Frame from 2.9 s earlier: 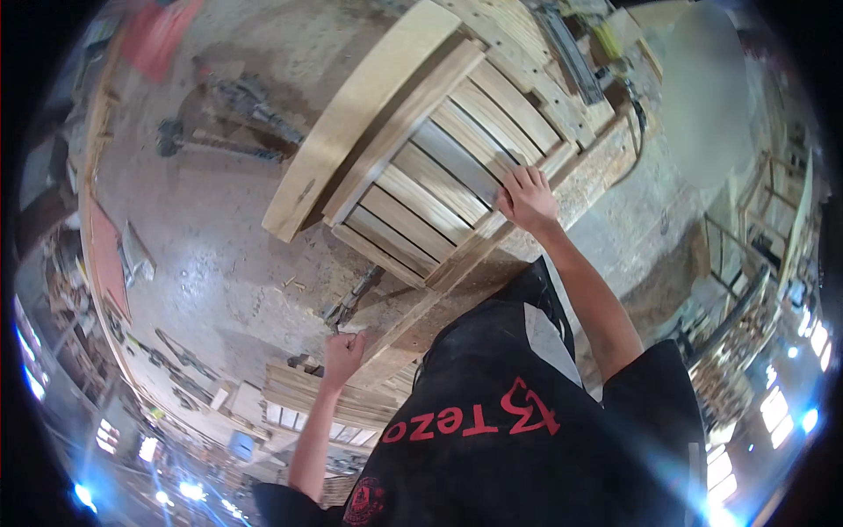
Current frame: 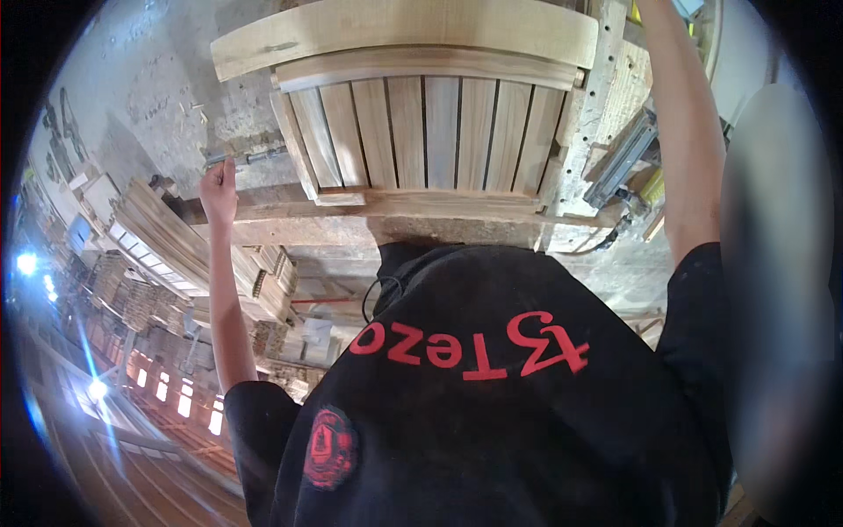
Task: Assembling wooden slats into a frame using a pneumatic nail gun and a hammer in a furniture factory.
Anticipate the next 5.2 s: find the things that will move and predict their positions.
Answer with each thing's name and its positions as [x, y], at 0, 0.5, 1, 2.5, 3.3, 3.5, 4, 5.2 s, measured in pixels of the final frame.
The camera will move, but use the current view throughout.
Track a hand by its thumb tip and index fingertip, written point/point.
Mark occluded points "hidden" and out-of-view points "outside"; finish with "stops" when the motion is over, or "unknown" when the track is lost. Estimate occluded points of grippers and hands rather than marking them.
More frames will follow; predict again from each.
pneumatic nail gun: [632, 165] [632, 165] [632, 165] [632, 165] [632, 165] [632, 165] [649, 136] [596, 146]
left hand: [230, 155]/[227, 181] [239, 152]/[234, 176] [248, 167]/[232, 192] [260, 177]/[240, 197] [220, 166]/[231, 185] [216, 159]/[227, 174] [212, 152]/[221, 163] [215, 149]/[225, 161]

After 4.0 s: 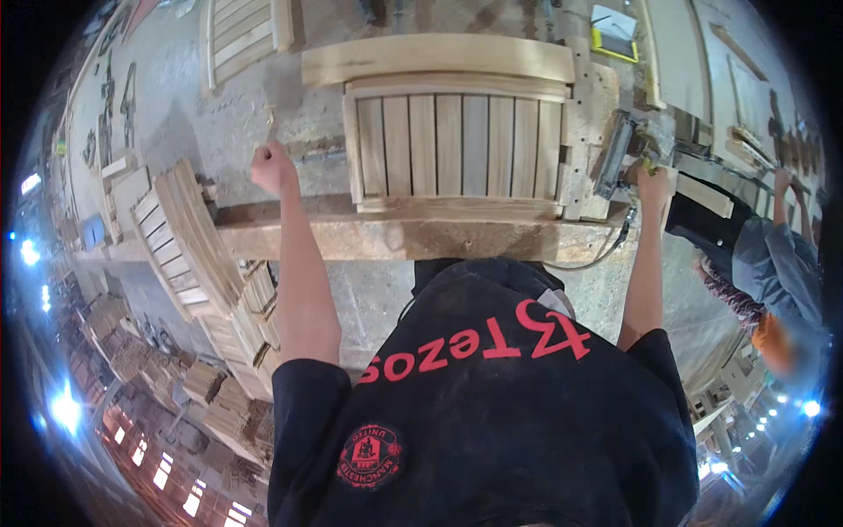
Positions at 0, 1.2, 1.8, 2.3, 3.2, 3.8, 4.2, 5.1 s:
pneumatic nail gun: [632, 155] [588, 136] [577, 130] [534, 118] [436, 91] [389, 103] [396, 226] [448, 231]
metal toggle clamp: [296, 152] [299, 154] [300, 157] [303, 153] [282, 165] [272, 169] [273, 169] hidden
left hand: [272, 143]/[276, 158] [275, 142]/[279, 159] [277, 142]/[277, 162] [293, 130]/[285, 154] [283, 128]/[293, 137] [287, 125]/[300, 134] [290, 124]/[299, 130] [288, 131]/[295, 141]
right hand: [640, 168]/[655, 169] [581, 123]/[578, 135] [564, 115]/[565, 125] [526, 108]/[531, 124] [424, 90]/[446, 100] [377, 105]/[402, 112] [416, 246]/[418, 212] [468, 248]/[467, 211]

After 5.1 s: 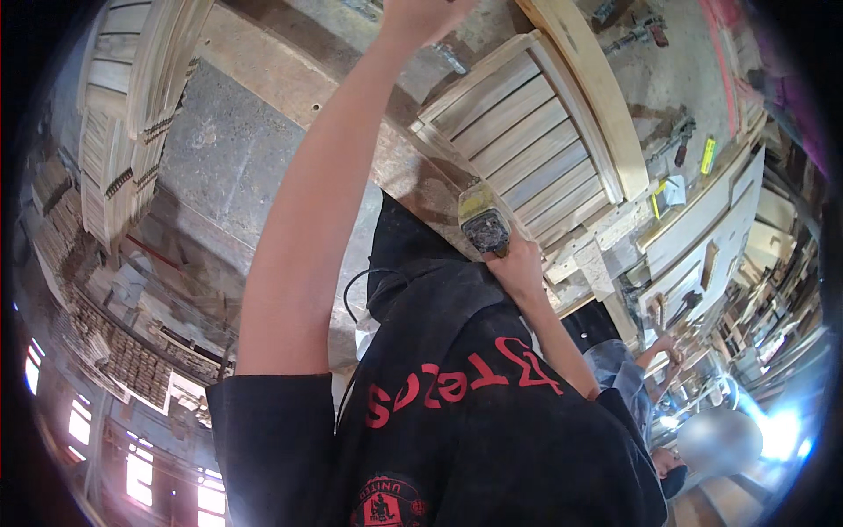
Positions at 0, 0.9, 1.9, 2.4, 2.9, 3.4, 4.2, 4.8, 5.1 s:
pneumatic nail gun: [485, 224] [509, 257] [532, 283] [532, 282] [555, 285] [582, 277] stops
metal toggle clamp: hidden [414, 29] [413, 21] [415, 22] [414, 18] [406, 9] [401, 5] outside outside
left hand: outside/[449, 9] outside/[423, 0] outside outside outside outside [405, 7]/[383, 1] [582, 22]/[577, 33] [621, 27]/[620, 39]
right hand: [484, 249]/[504, 217] [510, 282]/[527, 252] [532, 307]/[546, 281] [535, 309]/[548, 282] [540, 302]/[550, 291] [588, 282]/[587, 289] [553, 238]/[549, 240] [612, 202]/[597, 199] [670, 168]/[662, 164]

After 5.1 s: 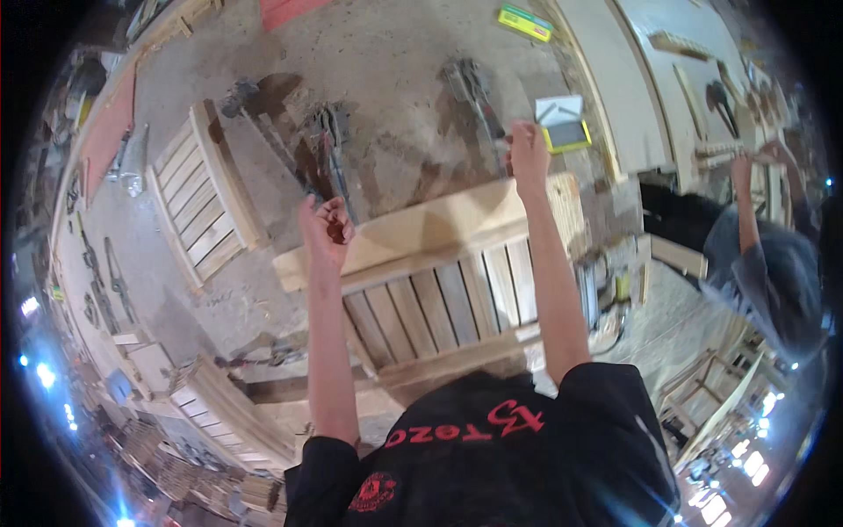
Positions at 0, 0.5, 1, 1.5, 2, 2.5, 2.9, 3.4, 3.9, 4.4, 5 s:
slatted wooden panel with a grey slat: [445, 306] [445, 306] [445, 306] [445, 306] [445, 306] [442, 300] [483, 274] [247, 432] [234, 434] [229, 430] [222, 437]
red-handled toggle clamp: [329, 142] [339, 135] [329, 122] stops
curved wooden board: [415, 228] [415, 228] [415, 228] [415, 228] [388, 217] stops
short wooden strip: hidden hidden hidden [345, 327] [334, 337] [341, 349] stops
left hand: [320, 192]/[332, 200] [306, 156]/[323, 163] [316, 101]/[296, 100] [374, 349]/[352, 351] [366, 345]/[342, 341] [394, 313]/[359, 316] [422, 394]/[411, 375] [267, 470]/[273, 461] [278, 460]/[292, 460] [308, 456]/[290, 460] [309, 456]/[304, 462]
right hand: [513, 125]/[511, 129] [512, 105]/[500, 111] [533, 83]/[514, 95] [453, 33]/[463, 25] [464, 199]/[468, 168] [536, 308]/[532, 309] [551, 246]/[551, 226] [222, 379]/[227, 350] [178, 383]/[165, 372] [192, 364]/[186, 369] [199, 370]/[186, 372]

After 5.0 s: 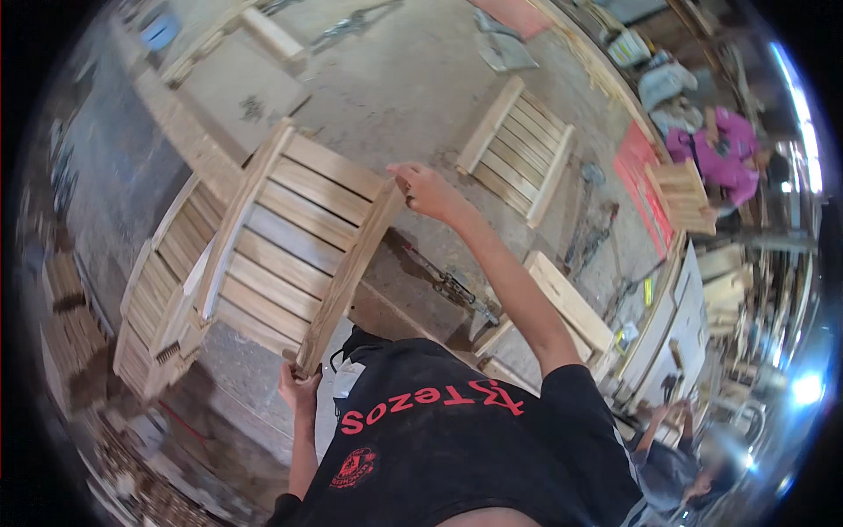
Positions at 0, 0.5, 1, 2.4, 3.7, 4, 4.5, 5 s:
slatted wooden panel: [516, 149] [523, 156] [511, 151] [547, 338] [534, 356] [531, 355] stops
metal toggle clamp: [454, 290] [454, 290] [454, 290] [454, 290] [454, 290] [454, 290] [454, 290] [417, 266]
short wooden strip: [494, 339] [494, 339] [494, 339] hidden [500, 322] [510, 325] stops
left hand: [319, 369]/[298, 368] [308, 388]/[282, 367] [307, 370]/[280, 359] [552, 337]/[542, 328] [479, 338]/[472, 328] [487, 341]/[482, 335] [464, 290]/[456, 282] [375, 211]/[392, 224]
right hand: [411, 196]/[394, 173] [540, 217]/[556, 218] [519, 207]/[526, 216] [553, 409]/[558, 402] [534, 393]/[537, 394] stops

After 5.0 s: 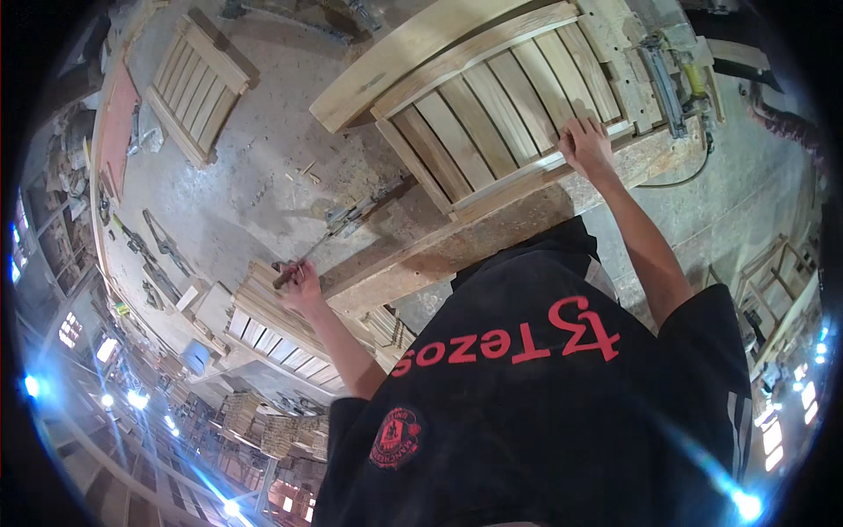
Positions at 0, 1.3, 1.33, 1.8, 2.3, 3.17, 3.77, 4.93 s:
metal toggle clamp: [342, 220] [360, 205] [361, 205] [362, 207] [362, 204] [360, 198] [352, 205] [359, 212]
left hand: [271, 285]/[286, 264] [358, 220]/[360, 244] [359, 220]/[360, 245] [370, 209]/[371, 229] [378, 200]/[371, 219] [357, 207]/[365, 223] [361, 219]/[368, 229] [371, 193]/[373, 198]

